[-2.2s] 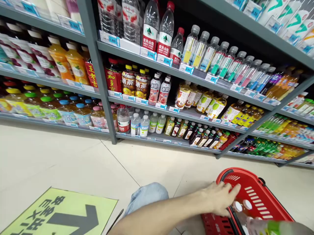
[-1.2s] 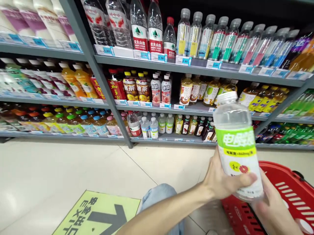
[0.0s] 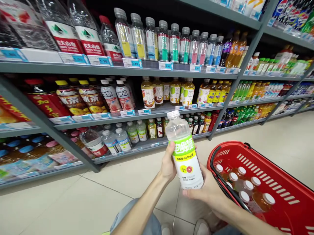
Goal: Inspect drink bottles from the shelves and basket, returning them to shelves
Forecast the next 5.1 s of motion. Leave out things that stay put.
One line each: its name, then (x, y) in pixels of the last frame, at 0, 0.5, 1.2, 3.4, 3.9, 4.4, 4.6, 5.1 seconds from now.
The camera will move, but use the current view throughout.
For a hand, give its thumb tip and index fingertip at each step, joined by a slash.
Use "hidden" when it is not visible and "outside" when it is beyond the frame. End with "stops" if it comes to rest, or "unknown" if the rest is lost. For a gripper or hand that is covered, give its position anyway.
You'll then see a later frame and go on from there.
clear electrolyte drink bottle with green and white label: (184, 152) (186, 155) (184, 157) (184, 159) (184, 160) (181, 161) (179, 162) (168, 171)
left hand: (174, 141)/(188, 139) (178, 141)/(188, 141) (175, 142)/(187, 139) (182, 148)/(186, 137) (181, 150)/(182, 134) (179, 151)/(183, 138) (173, 145)/(183, 136) (148, 150)/(175, 131)
right hand: (183, 191)/(185, 168) (187, 179)/(184, 165) (190, 182)/(187, 167) outside unknown

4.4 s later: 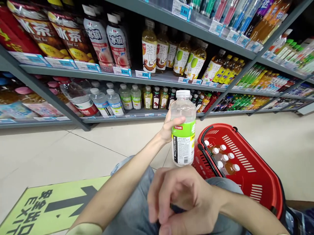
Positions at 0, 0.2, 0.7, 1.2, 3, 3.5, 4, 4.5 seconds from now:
clear electrolyte drink bottle with green and white label: (183, 129) (181, 129) (170, 136) (173, 133) (177, 129) (177, 128) (177, 139) (175, 138)
left hand: (185, 118)/(188, 108) (180, 112)/(188, 106) (154, 111)/(181, 100) (158, 110)/(182, 100) unknown
right hand: outside outside (152, 196)/(157, 171) (161, 178)/(161, 170) (170, 151)/(171, 137) (170, 151)/(171, 137) (192, 131)/(159, 146) (188, 130)/(158, 147)

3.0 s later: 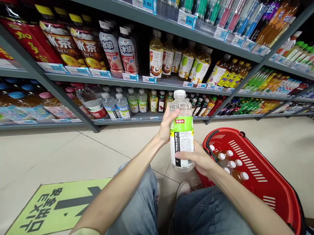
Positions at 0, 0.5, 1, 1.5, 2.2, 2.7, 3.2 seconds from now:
clear electrolyte drink bottle with green and white label: (182, 133) (182, 132) (182, 142) (179, 142) (180, 129) (187, 124) (186, 128)
right hand: (174, 155)/(175, 141) (174, 154)/(176, 140) (196, 135)/(163, 149) (193, 134)/(163, 150) (176, 147)/(185, 131) (188, 136)/(193, 121) (188, 139)/(193, 125)

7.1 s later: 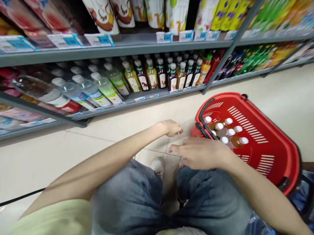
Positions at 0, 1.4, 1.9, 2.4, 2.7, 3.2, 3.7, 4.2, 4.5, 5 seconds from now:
clear electrolyte drink bottle with green and white label: (227, 134) hidden hidden (177, 97) (132, 98) (132, 95) (134, 117) (139, 120) (132, 120) (125, 119)
left hand: (174, 133)/(179, 133) (184, 155)/(184, 151) (192, 143)/(197, 119) (179, 138)/(162, 101) (131, 109)/(148, 96) (105, 108)/(151, 97) (99, 103)/(150, 101) (113, 103)/(154, 102) (100, 95)/(148, 97) (79, 90)/(142, 91)

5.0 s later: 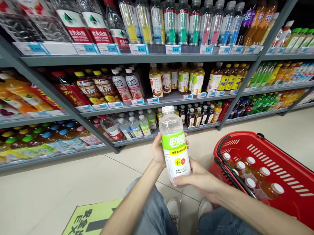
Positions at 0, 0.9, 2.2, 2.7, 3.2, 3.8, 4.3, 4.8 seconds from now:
clear electrolyte drink bottle with green and white label: (175, 146) (171, 151) (180, 158) (183, 152) (182, 162) stops
left hand: (161, 132)/(183, 131) (156, 129)/(179, 129) (158, 133)/(182, 129) (180, 134)/(182, 130) (167, 129)/(184, 131) (167, 130)/(179, 128) (168, 129)/(184, 131) (178, 130)/(180, 134)
right hand: (172, 183)/(174, 162) (172, 199)/(171, 163) (185, 163)/(176, 163) (180, 155)/(179, 151) (184, 155)/(177, 161) (181, 155)/(175, 163) (182, 153)/(176, 163) (181, 151)/(177, 158)

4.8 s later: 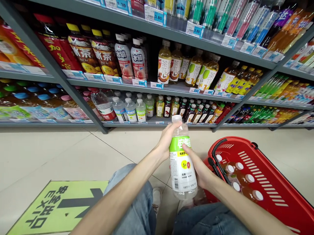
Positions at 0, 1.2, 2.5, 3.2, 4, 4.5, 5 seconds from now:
clear electrolyte drink bottle with green and white label: (182, 158) (182, 159) (181, 171) (180, 166) (182, 168) (186, 181) (186, 177)
left hand: (183, 122)/(182, 127) (182, 123)/(184, 129) (171, 116)/(180, 122) (180, 121)/(181, 128) (180, 123)/(181, 127) (182, 128)/(183, 123) (179, 133)/(181, 125)
right hand: (182, 145)/(173, 151) (181, 145)/(173, 152) (190, 149)/(168, 172) (178, 148)/(170, 158) (179, 148)/(170, 161) (193, 150)/(168, 167) (186, 157)/(174, 169)

